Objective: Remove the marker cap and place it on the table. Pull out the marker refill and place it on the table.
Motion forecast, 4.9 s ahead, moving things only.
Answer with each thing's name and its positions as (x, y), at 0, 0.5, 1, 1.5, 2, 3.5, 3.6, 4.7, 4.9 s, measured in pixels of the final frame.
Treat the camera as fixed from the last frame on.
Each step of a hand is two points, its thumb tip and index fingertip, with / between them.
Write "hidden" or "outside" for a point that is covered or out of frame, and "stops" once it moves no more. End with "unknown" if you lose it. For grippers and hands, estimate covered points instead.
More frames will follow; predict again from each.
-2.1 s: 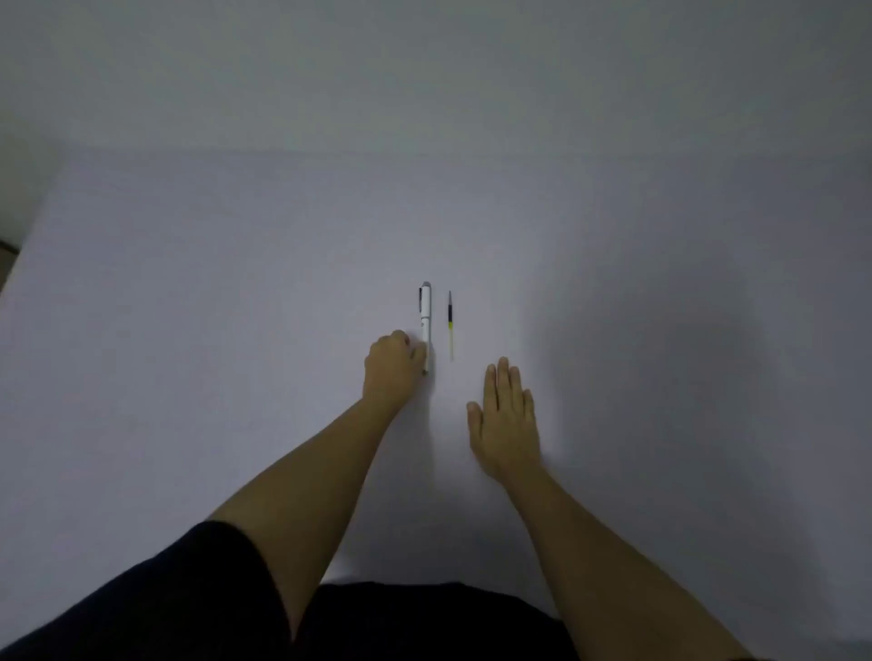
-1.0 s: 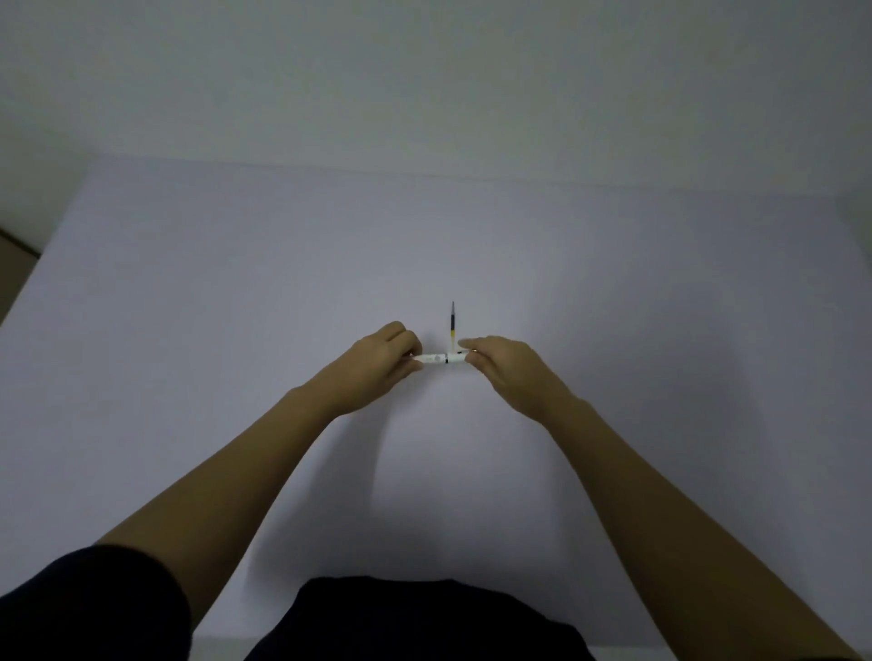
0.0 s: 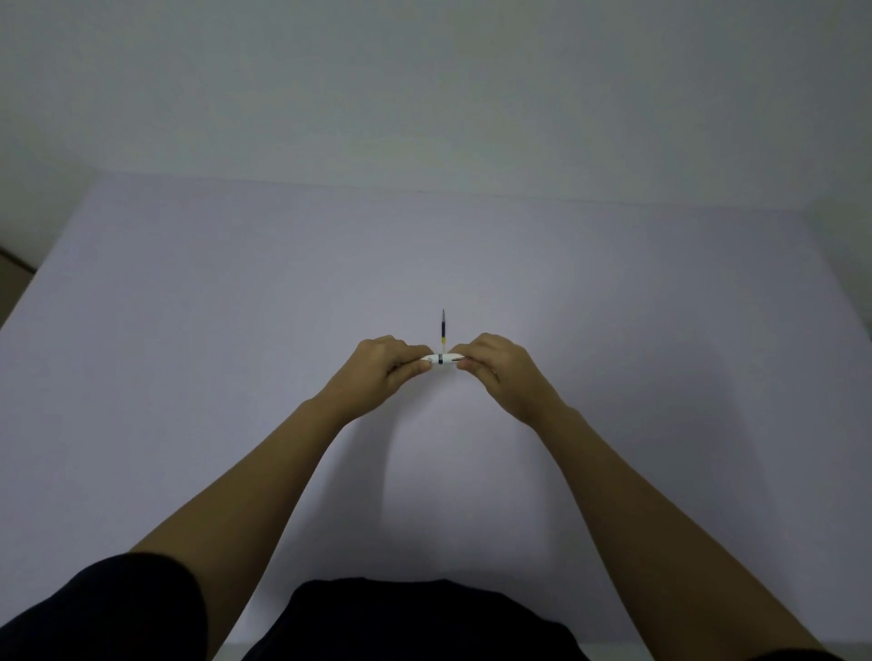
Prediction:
white marker barrel: (414, 361) (396, 369) (402, 347) (399, 348) (419, 351) (430, 331) stops
white marker cap with clip: (461, 358) (485, 360) (480, 374) (484, 363) stops
gray tapered marker tip section: hidden (433, 365) (438, 335) (434, 337) (454, 348) (471, 327) stops
left hand: (427, 359)/(437, 359) (412, 364)/(417, 368) (416, 338)/(414, 348) (413, 342)/(416, 342) (431, 347)/(434, 344) (434, 328)/(440, 333) stops
right hand: (462, 360)/(452, 352) (495, 367)/(486, 350) (481, 365)/(487, 357) (481, 349)/(490, 343) (458, 339)/(452, 354) (472, 324)/(470, 328) (473, 329)/(470, 325) (468, 335)/(469, 326) (468, 320)/(471, 325)

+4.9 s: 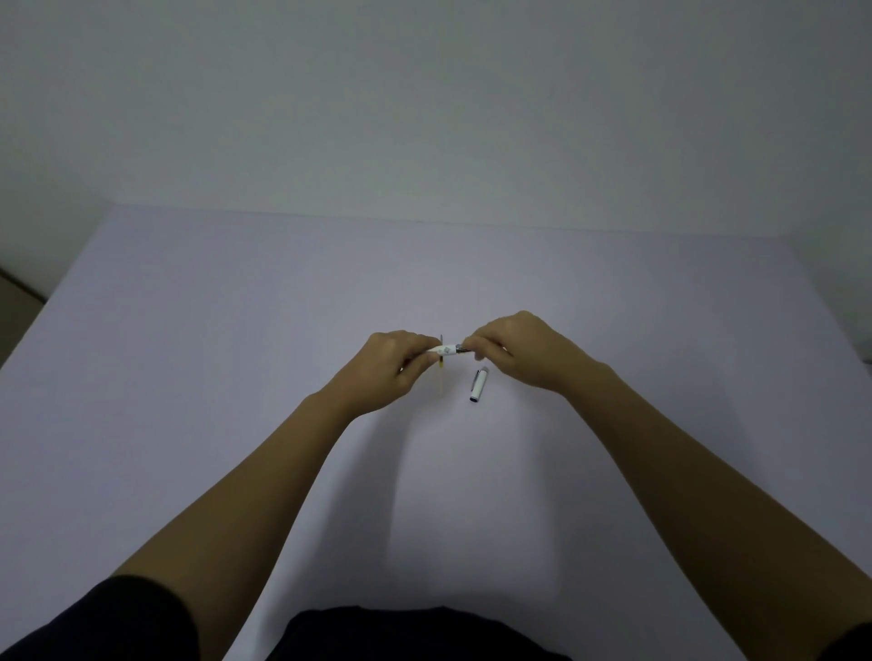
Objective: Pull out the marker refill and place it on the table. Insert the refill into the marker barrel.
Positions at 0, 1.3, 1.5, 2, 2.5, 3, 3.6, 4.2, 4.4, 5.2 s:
white marker barrel: (429, 354) (427, 348) (427, 349) (419, 349) (412, 349) (402, 349) (400, 351) (419, 355) (419, 354) (399, 352)
gray tapered marker tip section: (469, 349) (472, 339) (473, 341) (478, 325) (477, 333) (503, 394) (493, 391) (500, 393) stops
white refill with black tip: hidden hidden hidden (449, 336) (436, 341) (421, 343) (419, 344) (447, 350) (454, 351) (475, 336)
left hand: (434, 351)/(440, 355) (432, 346)/(439, 352) (431, 348)/(440, 350) (433, 346)/(449, 335) (426, 342)/(432, 348) (416, 340)/(422, 350) (413, 342)/(420, 349) (434, 348)/(440, 349) (434, 349)/(439, 351) (414, 347)/(415, 342)
right hand: (463, 346)/(466, 350) (459, 348)/(457, 325) (467, 346)/(463, 336) (471, 333)/(471, 325) (474, 336)/(480, 329) (499, 396)/(503, 391) (496, 376)/(509, 372) (460, 343)/(455, 338) (464, 354)/(457, 350) (481, 304)/(498, 291)

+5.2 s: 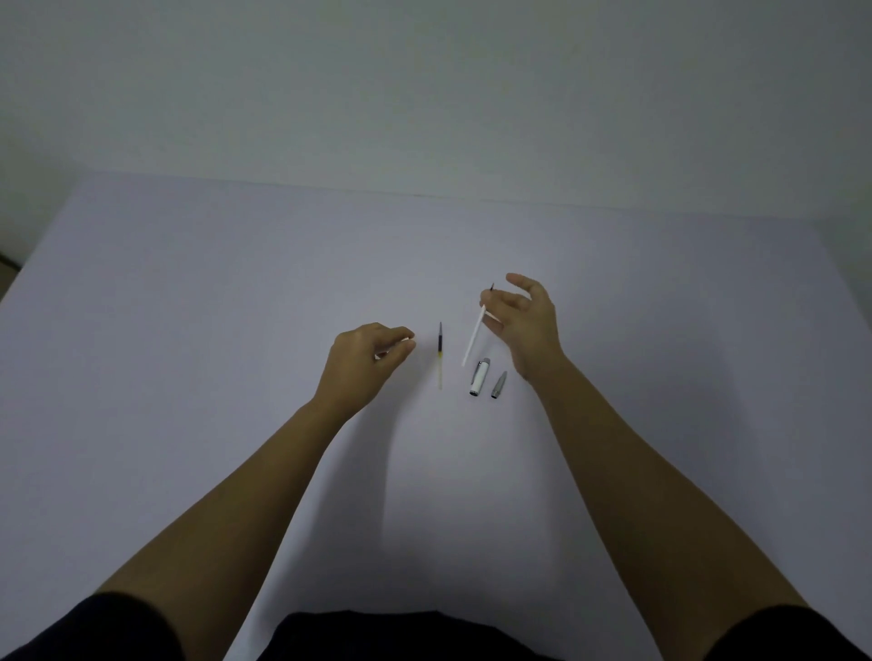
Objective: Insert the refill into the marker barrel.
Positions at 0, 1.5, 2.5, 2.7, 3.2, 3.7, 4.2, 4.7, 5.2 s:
white marker barrel: (394, 346) (365, 324) (400, 327) (406, 322) (407, 325) (424, 315) (418, 312) (404, 324) (404, 344)
gray tapered marker tip section: (499, 384) (499, 384) (499, 384) (499, 384) (499, 384) (499, 384) (499, 384) (506, 361) (492, 319)
white refill with black tip: (477, 328) hidden (458, 357) stops
clear refill with black and yellow bands: (440, 354) (427, 335) (461, 307) (459, 308) (482, 305) (454, 305) (452, 298) (439, 312) (440, 335)
left hand: (409, 342)/(411, 335) (372, 319)/(375, 312) (402, 324)/(416, 317) (406, 319)/(421, 312) (408, 321)/(424, 314) (429, 313)/(441, 302) (419, 309)/(432, 298) (407, 323)/(420, 314) (409, 342)/(422, 333)
right hand: (485, 295)/(504, 279) (431, 333)/(433, 337) (482, 301)/(482, 299) (481, 300)/(483, 297) (502, 297)/(503, 293) (463, 300)/(458, 299) (511, 353)/(509, 356) (502, 357)/(503, 353) (498, 320)/(497, 317)

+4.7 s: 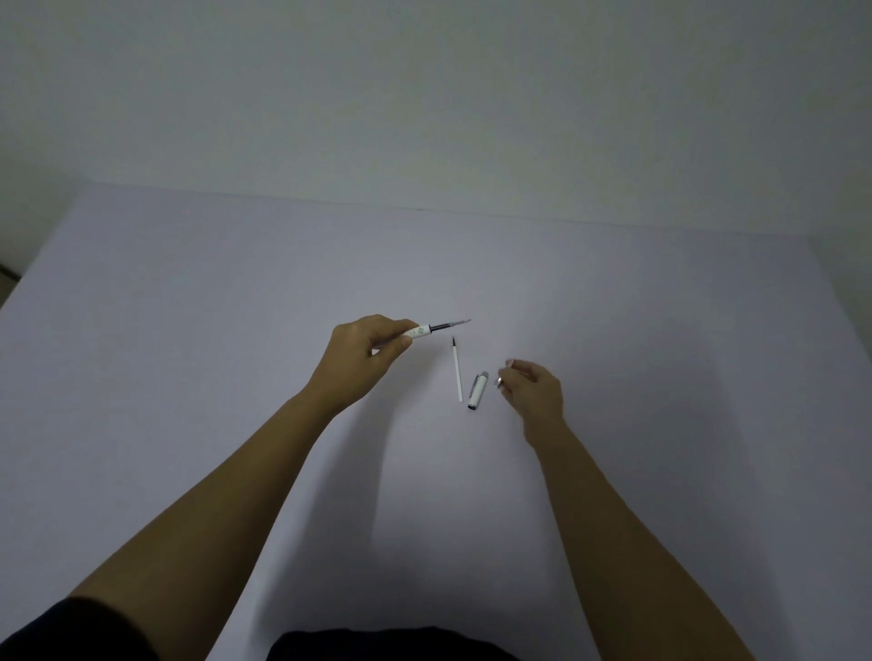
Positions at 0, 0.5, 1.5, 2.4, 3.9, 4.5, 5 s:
white marker barrel: (403, 338) (404, 358) (406, 352) (410, 352) (422, 351) stops
gray tapered marker tip section: (504, 375) (491, 334) (490, 331) (476, 337) (474, 342) (473, 339) (477, 335)
clear refill with black and yellow bands: (439, 327) (439, 348) (442, 343) (445, 343) hidden hidden hidden
left hand: (407, 337)/(420, 328) (409, 356)/(422, 347) (409, 350)/(424, 341) (413, 349)/(428, 340) (423, 348)/(439, 335) stops
right hand: (500, 370)/(502, 366) (497, 334)/(496, 331) (494, 330)/(497, 326) (472, 340)/(481, 328) (463, 341)/(461, 331) stops

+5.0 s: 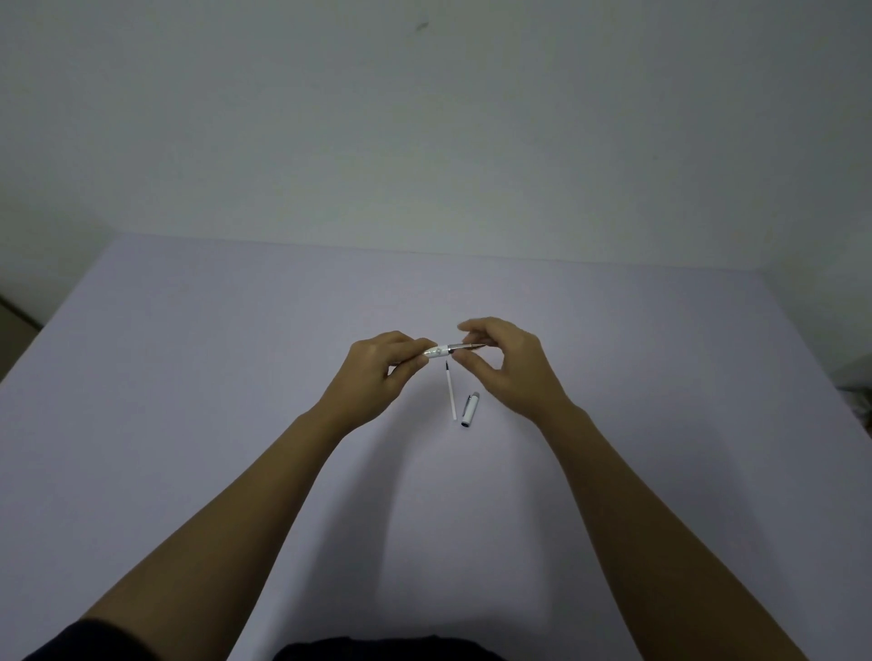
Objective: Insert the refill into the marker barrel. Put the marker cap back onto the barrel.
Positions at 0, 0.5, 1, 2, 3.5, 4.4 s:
white marker barrel: (421, 357) (425, 357) (424, 355) (427, 353) (401, 361) (407, 355)
white marker cap with clip: (470, 409) (470, 409) (470, 409) (470, 409) (481, 334) (451, 338)
gray tapered marker tip section: (467, 346) (466, 349) (465, 347) (470, 346) (439, 348) hidden
left hand: (423, 354)/(438, 343) (428, 353)/(442, 343) (426, 352)/(441, 341) (427, 352)/(441, 340) (403, 358)/(411, 348) (407, 353)/(414, 340)
right hand: (460, 348)/(459, 342) (464, 341)/(463, 343) (464, 342)/(463, 343) (459, 345)/(453, 345) (495, 333)/(494, 328) (462, 334)/(456, 332)

